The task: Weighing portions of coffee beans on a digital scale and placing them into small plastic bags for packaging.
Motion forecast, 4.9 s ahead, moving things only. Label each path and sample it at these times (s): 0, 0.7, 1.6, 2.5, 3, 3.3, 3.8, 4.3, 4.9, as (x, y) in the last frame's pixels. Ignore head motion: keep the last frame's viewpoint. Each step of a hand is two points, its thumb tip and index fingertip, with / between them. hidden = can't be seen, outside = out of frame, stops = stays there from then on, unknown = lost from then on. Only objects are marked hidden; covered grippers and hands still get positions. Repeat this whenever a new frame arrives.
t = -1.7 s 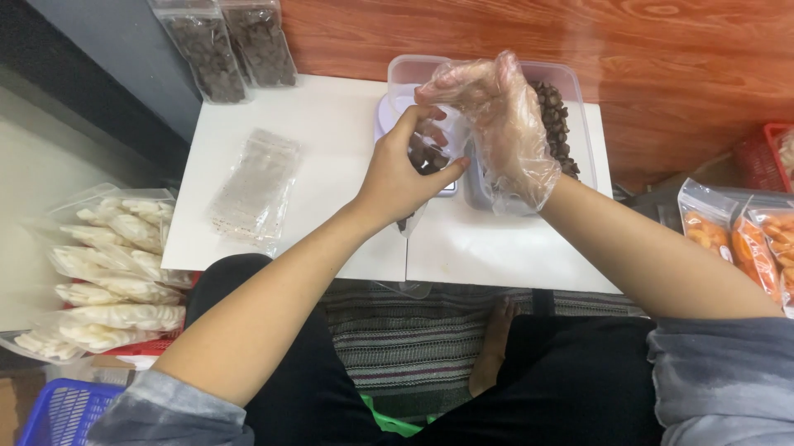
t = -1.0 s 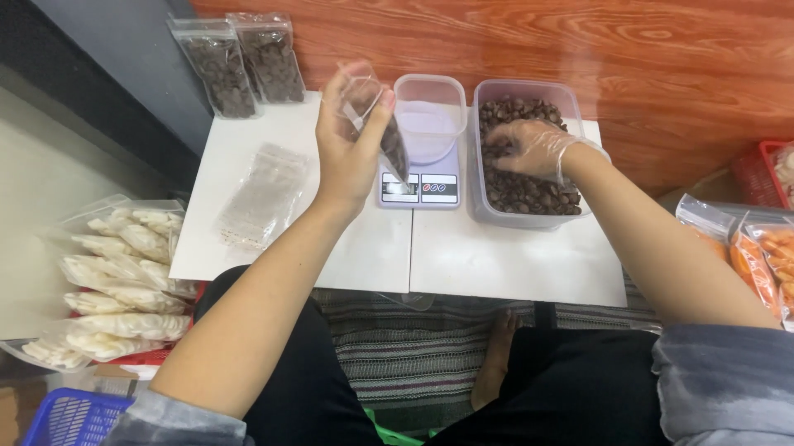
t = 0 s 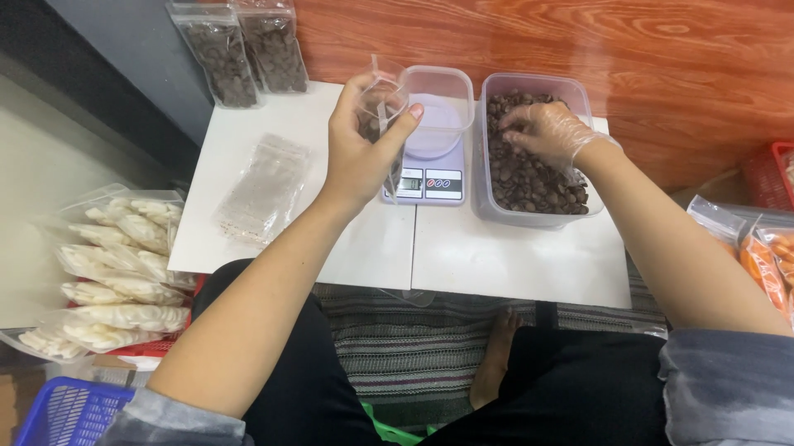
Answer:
clear zip bag of coffee beans: (383, 130) (398, 138) (429, 168) (424, 161) (417, 156) (411, 133) (458, 68) (436, 110) (428, 114)
left hand: (418, 110)/(394, 83) (440, 140)/(420, 107) (454, 181)/(443, 137) (447, 170)/(435, 137) (440, 161)/(427, 123) (449, 148)/(414, 85) (422, 156)/(401, 107) (420, 146)/(394, 97) (370, 176)/(344, 140)
right hand: (507, 135)/(501, 129) (511, 139)/(507, 129) (448, 156)/(438, 139) (481, 154)/(431, 147) (441, 149)/(436, 140) (430, 134)/(424, 129) (518, 46)/(503, 45) (484, 110)/(453, 108) (503, 181)/(504, 149)

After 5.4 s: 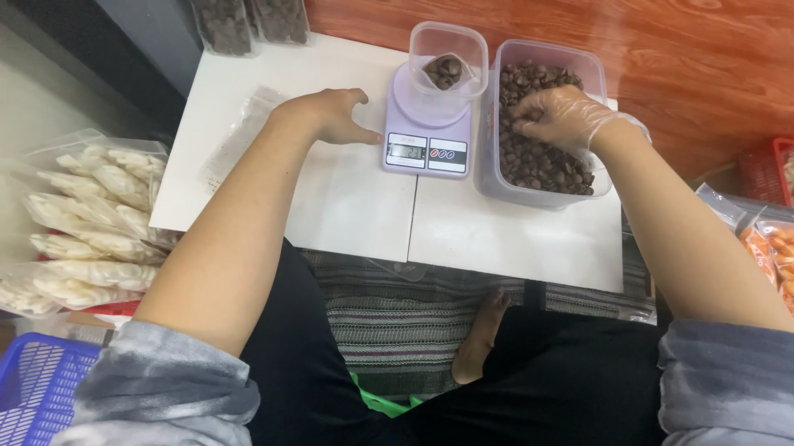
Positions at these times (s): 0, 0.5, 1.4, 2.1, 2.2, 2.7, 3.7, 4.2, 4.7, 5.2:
right hand: (521, 135)/(519, 125) (518, 128)/(512, 116) (491, 66)/(475, 52) (461, 77)/(459, 68) (459, 75)/(454, 65) (480, 44)/(474, 61) (500, 150)/(499, 137) (508, 144)/(502, 136) (513, 86)/(508, 83) (456, 81)/(448, 66)

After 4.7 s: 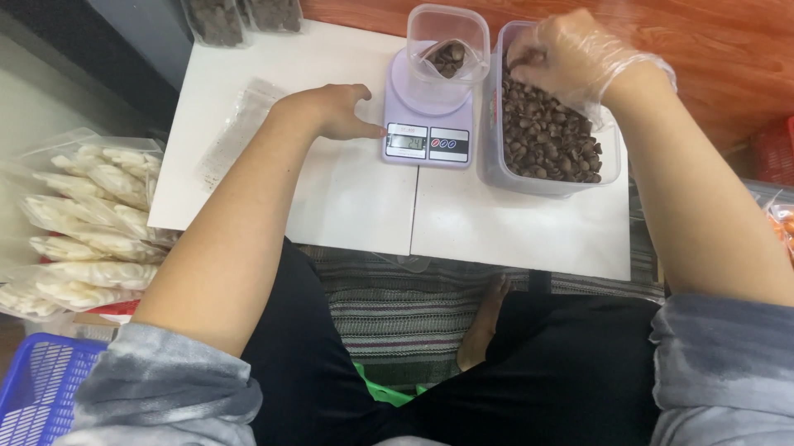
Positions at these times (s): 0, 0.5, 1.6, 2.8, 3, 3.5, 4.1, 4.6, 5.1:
clear zip bag of coffee beans: (445, 58) (445, 58) (445, 58) (413, 138) (413, 147) (410, 151) (419, 167) (418, 175) (429, 182)
left hand: (386, 133)/(364, 96) (387, 132)/(366, 98) (374, 115)/(354, 84) (450, 110)/(447, 73) (461, 113)/(453, 88) (454, 107)/(447, 87) (435, 126)/(439, 117) (438, 135)/(444, 132) (437, 142)/(444, 142)
right hand: (518, 70)/(513, 67) (459, 67)/(449, 51) (516, 36)/(495, 7) (456, 94)/(462, 74) (460, 108)/(460, 113) (456, 110)/(453, 108) (458, 123)/(455, 124) (450, 130)/(451, 135) (448, 138)/(452, 147)

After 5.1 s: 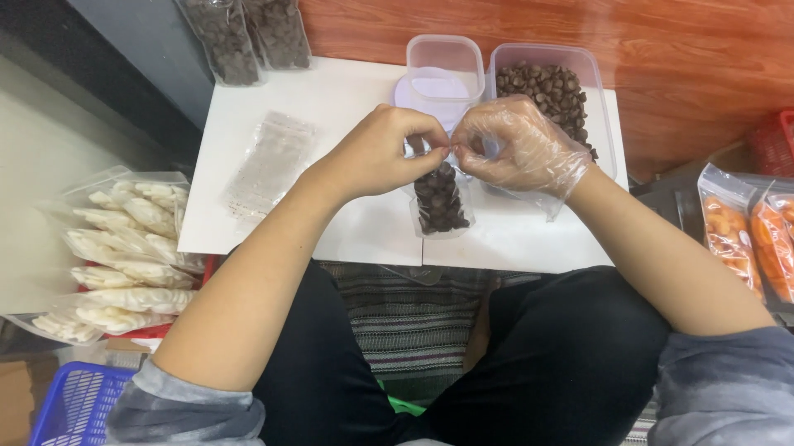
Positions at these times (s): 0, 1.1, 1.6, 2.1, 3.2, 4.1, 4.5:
clear zip bag of coffee beans: (438, 191) (444, 187) (447, 179) (446, 188) (445, 180) (435, 166) (431, 171)
left hand: (444, 153)/(450, 152) (440, 147)/(451, 148) (437, 149)/(444, 147) (435, 150)/(445, 147) (433, 147)/(447, 144) (431, 135)/(427, 139) (425, 133)/(423, 136)
right hand: (453, 148)/(457, 156) (456, 147)/(461, 149) (460, 146)/(463, 147) (455, 151)/(452, 152) (446, 148)/(448, 150) (446, 134)/(450, 137) (449, 133)/(452, 139)

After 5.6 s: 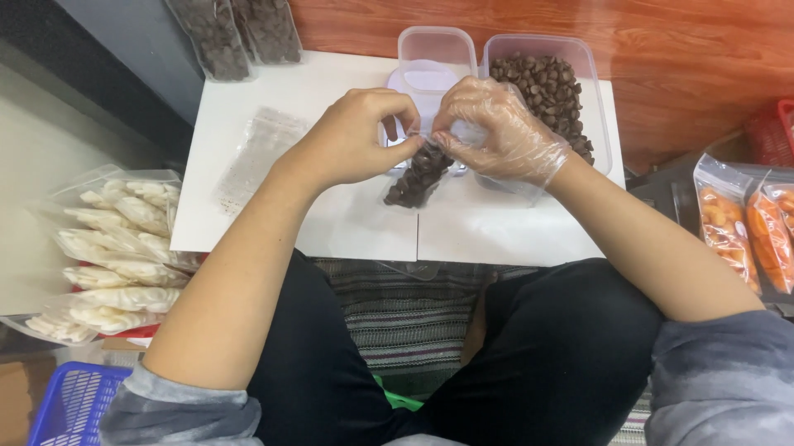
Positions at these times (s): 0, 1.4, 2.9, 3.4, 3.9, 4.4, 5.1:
clear zip bag of coffee beans: (418, 171) (413, 171) (428, 151) (421, 112) (463, 39) (437, 78) (437, 78)
left hand: (417, 139)/(410, 143) (425, 132)/(424, 139) (449, 178)/(440, 149) (433, 146)/(411, 111) (396, 166)/(355, 139) (389, 178)/(359, 145) (390, 179)/(359, 154)
right hand: (430, 135)/(436, 137) (439, 130)/(443, 137) (460, 95)/(475, 126) (478, 76)/(474, 93) (528, 34)/(517, 37) (508, 84)/(481, 71) (507, 84)/(483, 75)

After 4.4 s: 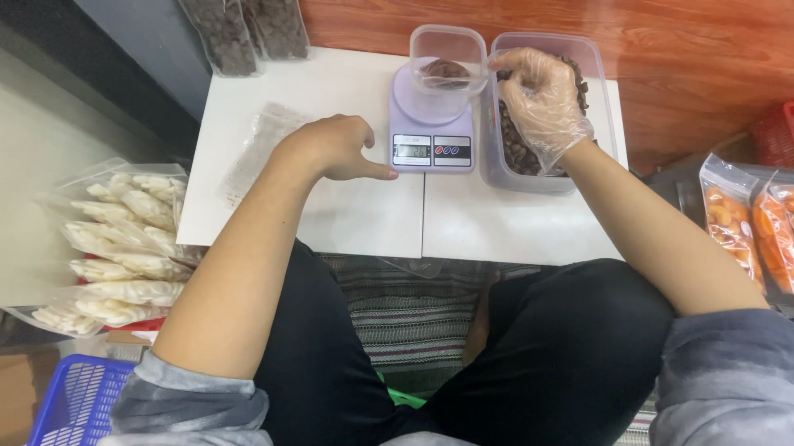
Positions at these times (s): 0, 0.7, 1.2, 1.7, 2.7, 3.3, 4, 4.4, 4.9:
clear zip bag of coffee beans: (447, 74) (447, 74) (447, 74) (447, 74) (447, 74) (447, 74) (447, 74) (478, 63) outside
left hand: (397, 174)/(367, 141) (398, 176)/(367, 151) (512, 190)/(466, 182) (507, 170)/(493, 177) (518, 196)/(512, 197) (513, 262)/(494, 248) (468, 259)/(462, 236) (469, 261)/(461, 228) (485, 263)/(484, 222)
right hand: (516, 82)/(490, 69) (516, 82)/(492, 73) (469, 87)/(471, 57) (461, 97)/(488, 21) (441, 108)/outside (504, 43)/(515, 33) (514, 69)/outside (516, 63)/(508, 59) outside

